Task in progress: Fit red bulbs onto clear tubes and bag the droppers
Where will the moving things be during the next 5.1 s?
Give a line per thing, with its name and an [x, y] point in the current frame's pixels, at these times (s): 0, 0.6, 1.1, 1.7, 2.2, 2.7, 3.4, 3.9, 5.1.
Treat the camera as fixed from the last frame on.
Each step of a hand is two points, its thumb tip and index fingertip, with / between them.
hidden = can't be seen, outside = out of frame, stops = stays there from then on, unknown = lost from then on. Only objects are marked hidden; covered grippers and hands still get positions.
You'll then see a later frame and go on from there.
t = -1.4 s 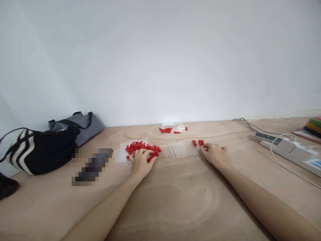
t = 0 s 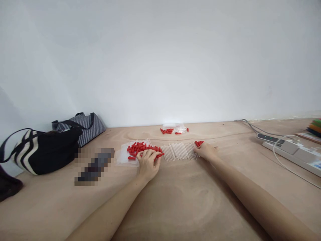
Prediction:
red rubber bulb: [160, 155] [168, 164] [166, 164] [168, 168] [170, 170] [170, 166] [194, 139] [195, 143] [194, 144]
clear dropper tube: hidden [180, 162] [178, 164] [179, 168] [178, 169] [178, 167] [199, 147] [199, 151] [199, 152]
red rubber bulb: hidden hidden hidden hidden hidden hidden [153, 159] [152, 159] [165, 165]
left hand: [159, 157]/[161, 155] [167, 166]/[171, 163] [168, 164]/[170, 166] [172, 168]/[172, 171] [173, 170]/[173, 174] [172, 168]/[173, 169] [156, 160]/[156, 151] [156, 160]/[154, 157] [164, 166]/[166, 165]
right hand: [196, 149]/[199, 153] [186, 165]/[181, 166] [182, 168]/[179, 169] [184, 168]/[182, 170] [181, 167]/[181, 175] [179, 164]/[179, 172] [201, 149]/[200, 153] [200, 151]/[200, 151] [194, 166]/[194, 168]

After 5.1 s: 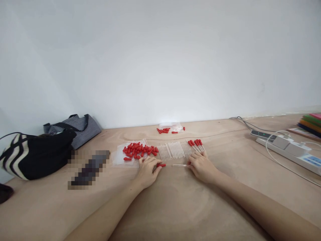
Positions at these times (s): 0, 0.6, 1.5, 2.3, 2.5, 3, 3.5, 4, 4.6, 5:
red rubber bulb: [161, 165] [164, 163] [164, 166] [166, 171] [166, 169] [166, 169] [176, 145] [188, 141] stops
clear dropper tube: [181, 165] [178, 161] [174, 167] [175, 170] [176, 169] [175, 169] [186, 150] [193, 149] hidden hidden
left hand: [160, 167]/[163, 165] [165, 164]/[166, 165] [167, 167]/[168, 168] [173, 173]/[171, 172] [172, 171]/[171, 171] [170, 171]/[170, 171] [162, 164]/[160, 155] [152, 158]/[150, 157] [150, 158]/[147, 159] [150, 158]/[147, 160]
right hand: [190, 165]/[190, 167] [181, 161]/[182, 163] [178, 167]/[177, 170] [176, 166]/[179, 175] [177, 165]/[180, 175] [176, 165]/[178, 175] [189, 154]/[189, 158] [194, 149]/[197, 155] [190, 144]/[191, 150] [188, 144]/[191, 148]

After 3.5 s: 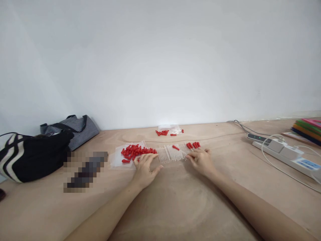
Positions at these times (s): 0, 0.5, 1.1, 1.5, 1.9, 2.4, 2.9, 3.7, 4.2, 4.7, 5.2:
red rubber bulb: [176, 147] [187, 144] stops
clear dropper tube: [185, 153] [192, 151] hidden hidden hidden [190, 152] [190, 152] [190, 152] [190, 152] [190, 152] hidden
red rubber bulb: hidden [146, 161] [146, 161] [146, 161] [152, 161] [160, 171] [161, 168] [161, 172] [163, 174] [164, 173] [179, 147]
clear dropper tube: hidden hidden hidden hidden [188, 154] [175, 172] [172, 168] [172, 172] [172, 173] [172, 172] [188, 150]
left hand: [161, 166]/[159, 157] [150, 160]/[149, 159] [149, 160]/[146, 161] [149, 160]/[145, 162] [154, 162]/[152, 163] [162, 172]/[165, 171] [163, 170]/[164, 170] [165, 172]/[165, 173] [168, 174]/[168, 176] [169, 173]/[167, 175] [159, 165]/[157, 154]
right hand: [188, 156]/[187, 160] [193, 152]/[196, 157] [189, 147]/[190, 153] [187, 146]/[189, 150] [189, 153]/[189, 156] [180, 174]/[181, 169] [177, 167]/[178, 169] [178, 171]/[176, 175] [176, 170]/[177, 177] [174, 168]/[176, 178] [189, 152]/[188, 157]

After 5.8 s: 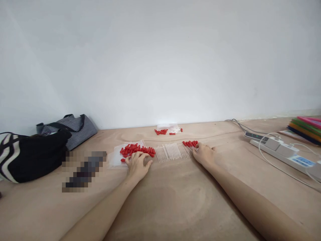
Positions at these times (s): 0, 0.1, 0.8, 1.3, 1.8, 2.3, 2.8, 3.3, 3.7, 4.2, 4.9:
red rubber bulb: hidden hidden [148, 154] [156, 169] [152, 166] [162, 166] [161, 170] [163, 173] [164, 170] stops
left hand: [150, 160]/[149, 157] [150, 160]/[148, 157] [151, 156]/[153, 155] [157, 171]/[159, 173] [156, 166]/[157, 164] [163, 167]/[165, 169] [164, 170]/[164, 172] [167, 174]/[166, 176] [168, 172]/[167, 173] [166, 170]/[165, 175] [166, 171]/[167, 173]
right hand: [194, 148]/[197, 149] [192, 148]/[195, 148] [190, 150]/[191, 152] [183, 168]/[185, 169] [177, 167]/[180, 168] [176, 166]/[176, 169] [176, 167]/[175, 172] [174, 170]/[175, 177] [174, 166]/[174, 175] [174, 166]/[174, 173] [174, 170]/[174, 173]

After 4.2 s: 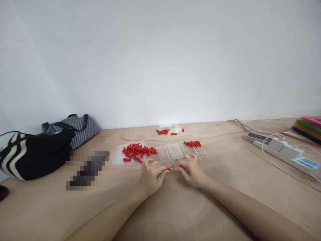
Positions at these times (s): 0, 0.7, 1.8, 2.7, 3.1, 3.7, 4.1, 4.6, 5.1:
red rubber bulb: [167, 169] [165, 170] [186, 144] hidden hidden hidden hidden hidden hidden
clear dropper tube: [175, 169] [174, 170] [189, 152] hidden hidden hidden hidden hidden hidden
red rubber bulb: hidden hidden [147, 153] [160, 170] [160, 169] [163, 168] [163, 171] [164, 175] [165, 176]
clear dropper tube: hidden hidden hidden [179, 172] [179, 171] [174, 168] [173, 171] [173, 174] [173, 176]
left hand: [168, 169]/[167, 175] [168, 171]/[169, 173] [150, 153]/[148, 152] [158, 171]/[159, 170] [161, 170]/[163, 170] [164, 170]/[166, 170] [167, 172]/[167, 174] [168, 174]/[168, 177] [170, 177]/[169, 179]
right hand: [175, 166]/[176, 173] [176, 170]/[175, 172] [188, 150]/[189, 154] [185, 173]/[188, 175] [181, 174]/[180, 171] [179, 169]/[178, 172] [177, 171]/[175, 173] [178, 172]/[176, 176] [175, 172]/[177, 181]

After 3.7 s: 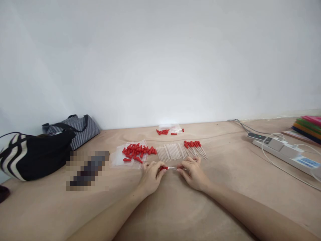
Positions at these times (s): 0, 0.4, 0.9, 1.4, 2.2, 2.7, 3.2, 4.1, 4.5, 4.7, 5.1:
red rubber bulb: [164, 168] [163, 171] [164, 175] [165, 176] [164, 170] [193, 141] [192, 144] hidden hidden hidden hidden
clear dropper tube: [175, 168] [173, 171] [173, 174] [173, 176] [173, 170] [199, 148] [197, 151] hidden hidden hidden hidden
red rubber bulb: hidden hidden hidden hidden hidden hidden [145, 154] [157, 159] [161, 172] [162, 172] [162, 170]
clear dropper tube: hidden hidden hidden hidden hidden hidden hidden [186, 152] [183, 160] [180, 168] [177, 169]
left hand: [164, 170]/[166, 170] [167, 172]/[168, 174] [169, 174]/[168, 177] [170, 177]/[170, 179] [167, 172]/[167, 173] [149, 158]/[148, 152] [147, 154]/[147, 152] [154, 161]/[155, 162] [159, 174]/[162, 171] [163, 173]/[167, 172] [163, 171]/[165, 171]
right hand: [179, 169]/[178, 172] [177, 171]/[175, 173] [178, 172]/[176, 176] [175, 172]/[178, 181] [175, 169]/[175, 175] [198, 148]/[199, 154] [194, 150]/[198, 152] [189, 151]/[190, 153] [189, 160]/[189, 162] [188, 168]/[190, 170] [178, 169]/[178, 170]

